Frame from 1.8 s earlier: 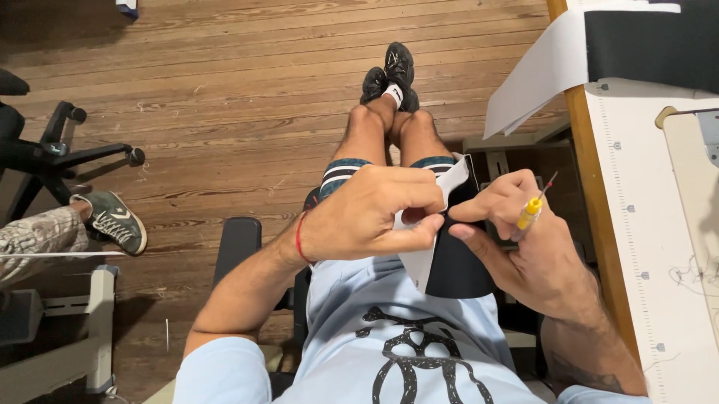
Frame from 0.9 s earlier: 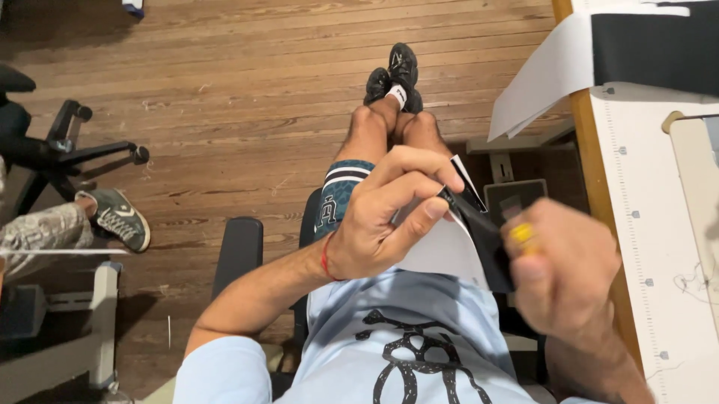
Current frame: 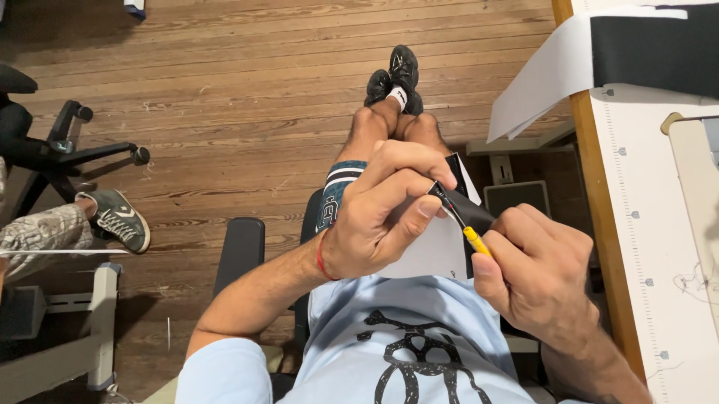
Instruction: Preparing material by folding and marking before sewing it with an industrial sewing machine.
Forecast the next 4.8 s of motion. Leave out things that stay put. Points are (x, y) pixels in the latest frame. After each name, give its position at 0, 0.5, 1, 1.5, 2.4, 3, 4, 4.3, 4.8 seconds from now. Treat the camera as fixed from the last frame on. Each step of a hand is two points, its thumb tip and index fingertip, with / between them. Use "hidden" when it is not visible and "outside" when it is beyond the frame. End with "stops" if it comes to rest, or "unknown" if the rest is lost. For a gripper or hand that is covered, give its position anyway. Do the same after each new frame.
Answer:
yellow-handled seam ripper: (474, 240) (576, 209) (575, 158) (578, 181) (477, 236) (457, 223) (483, 231) (577, 173) (544, 186)
black and white stitched fabric piece: (447, 230) (465, 258) (452, 269) (458, 266) (469, 206) (457, 193) (448, 184) (475, 151) (464, 196)
left hand: (431, 204)/(439, 206) (452, 230)/(460, 234) (450, 225)/(449, 244) (455, 231)/(438, 248) (442, 199)/(439, 205) (432, 187)/(437, 197) (404, 151)/(407, 160) (439, 189)/(426, 187) (459, 223)/(470, 147)
right hand: (481, 257)/(499, 260) (534, 233)/(523, 240) (487, 228)/(532, 218) (484, 229)/(534, 225) (479, 248)/(512, 271) (458, 240)/(481, 253) (487, 252)/(472, 265) (489, 213)/(518, 194) (475, 228)/(527, 218)

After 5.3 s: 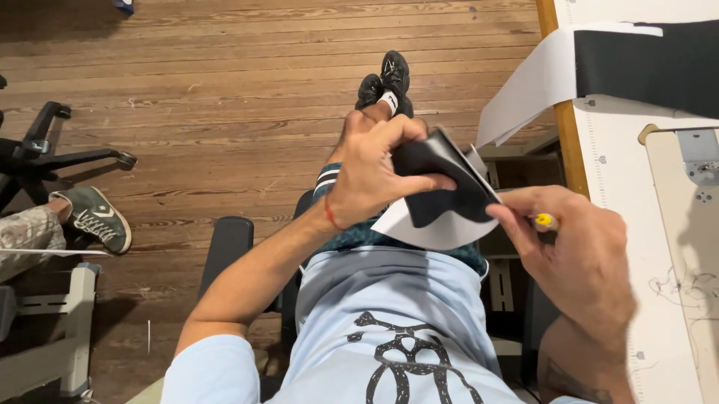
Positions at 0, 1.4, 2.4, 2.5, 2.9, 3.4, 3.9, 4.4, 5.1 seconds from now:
yellow-handled seam ripper: (544, 221) (497, 252) (497, 223) (497, 224) (489, 215) (484, 217) (483, 215) (505, 223) (537, 168)
black and white stitched fabric piece: (446, 198) (416, 166) (431, 165) (430, 164) (432, 163) (430, 163) (432, 164) (423, 159) (436, 191)
left hand: (451, 183)/(423, 148) (452, 195)/(433, 182) (456, 199)/(416, 190) (455, 201)/(410, 188) (459, 191)/(425, 194) (458, 197)/(426, 192) (459, 197)/(431, 189) (448, 189)/(412, 179) (449, 204)/(449, 160)
right hand: (490, 211)/(498, 201) (503, 263)/(503, 287) (506, 238)/(506, 279) (512, 233)/(516, 278) (494, 231)/(487, 263) (490, 233)/(483, 264) (488, 231)/(481, 264) (508, 236)/(492, 262) (478, 208)/(519, 204)

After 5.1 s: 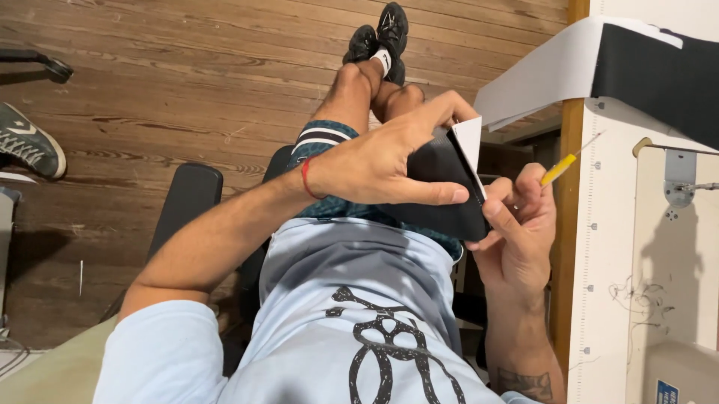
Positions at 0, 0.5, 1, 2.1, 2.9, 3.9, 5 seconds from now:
yellow-handled seam ripper: (559, 168) (583, 236) (507, 258) (499, 254) (492, 244) (487, 237) (484, 230)
black and white stitched fabric piece: (447, 175) (446, 182) (442, 189) (442, 191) (447, 193) (448, 195) (447, 200)
left hand: (467, 195)/(474, 145) (463, 195)/(466, 179) (468, 200)/(463, 172) (468, 203)/(463, 182) (469, 207)/(464, 181) (468, 208)/(477, 192) (471, 216)/(479, 198)
right hand: (488, 201)/(527, 203) (582, 262)/(538, 251) (511, 266)/(527, 302) (504, 259)/(528, 305) (492, 254)/(514, 287) (489, 247)/(512, 237) (484, 239)/(489, 225)

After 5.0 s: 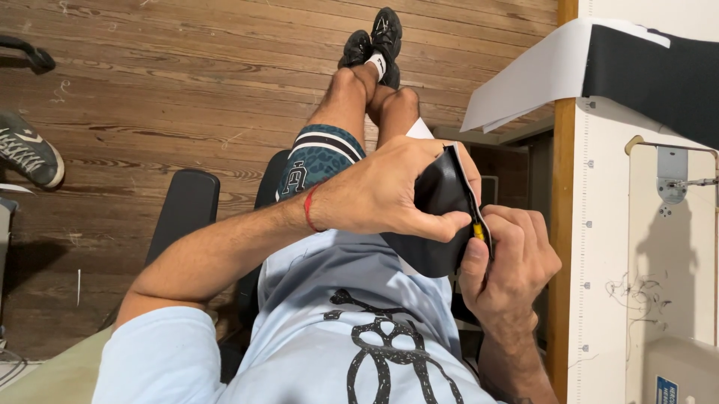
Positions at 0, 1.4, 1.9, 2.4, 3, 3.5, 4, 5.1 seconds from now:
yellow-handled seam ripper: (477, 231) (493, 237) (503, 244) (491, 240) (489, 242) (544, 251) (497, 259) (481, 258)
black and white stitched fabric piece: (440, 202) (448, 208) (454, 210) (450, 208) (445, 211) (460, 234) (449, 243) (443, 258)
left hand: (464, 217)/(471, 200) (476, 228)/(483, 196) (484, 222)/(487, 220) (480, 220)/(482, 208) (481, 225)/(483, 214) (484, 206)/(474, 217) (474, 209)/(455, 219) (476, 223)/(475, 234)
right hand: (477, 240)/(483, 226) (503, 248)/(490, 243) (525, 253)/(499, 260) (494, 247)/(496, 244) (474, 246)/(498, 232) (544, 261)/(530, 260) (489, 250)/(507, 277) (460, 334)/(479, 267)

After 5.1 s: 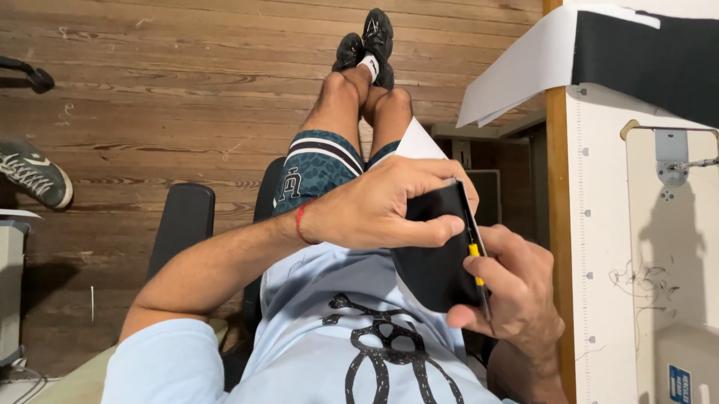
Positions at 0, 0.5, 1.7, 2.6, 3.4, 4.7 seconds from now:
yellow-handled seam ripper: (475, 254) (475, 255) (479, 268) (468, 254) (483, 238) (436, 180)
black and white stitched fabric piece: (435, 256) (435, 259) (443, 267) (433, 259) (451, 257) (389, 221)
left hand: (462, 220)/(463, 230) (458, 223)/(465, 231) (457, 232)/(459, 248) (452, 220)/(464, 233) (471, 229)/(475, 230) (378, 206)/(399, 190)
right hand: (457, 331)/(474, 263) (487, 340)/(481, 258) (473, 341)/(480, 280) (498, 333)/(482, 259) (498, 244)/(479, 231) (435, 186)/(446, 169)

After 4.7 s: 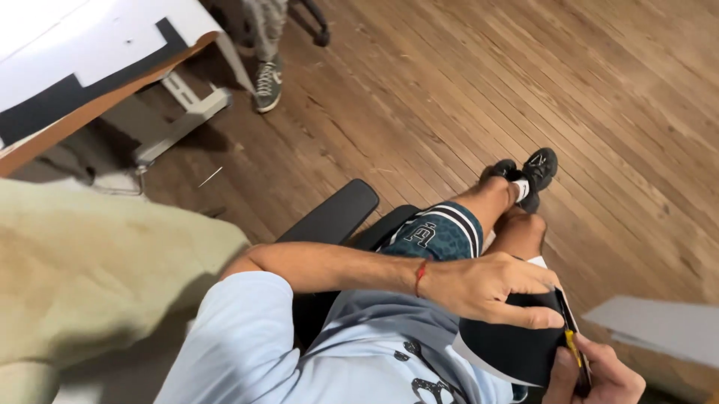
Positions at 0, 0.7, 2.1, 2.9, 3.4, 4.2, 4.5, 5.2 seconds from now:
yellow-handled seam ripper: (572, 343) (522, 289) (619, 347) (612, 338) (621, 336) (629, 342) stops
black and white stitched fabric piece: (517, 337) (475, 303) (561, 328) (553, 322) (554, 323) (562, 326) (558, 327) (558, 336)
left hand: (555, 324)/(567, 327) (494, 276)/(507, 271) (639, 320)/(572, 298) (633, 316)/(566, 286) (624, 316)/(562, 292) (628, 311)/(563, 288) (629, 312)/(564, 293) (627, 326)/(562, 305)
right hand: (570, 348)/(588, 344) (519, 301)/(530, 294) (611, 354)/(626, 374) (609, 345)/(622, 363) (619, 351)/(641, 340) (642, 371)/(643, 337) (626, 356)/(642, 327) (606, 347)/(652, 322)

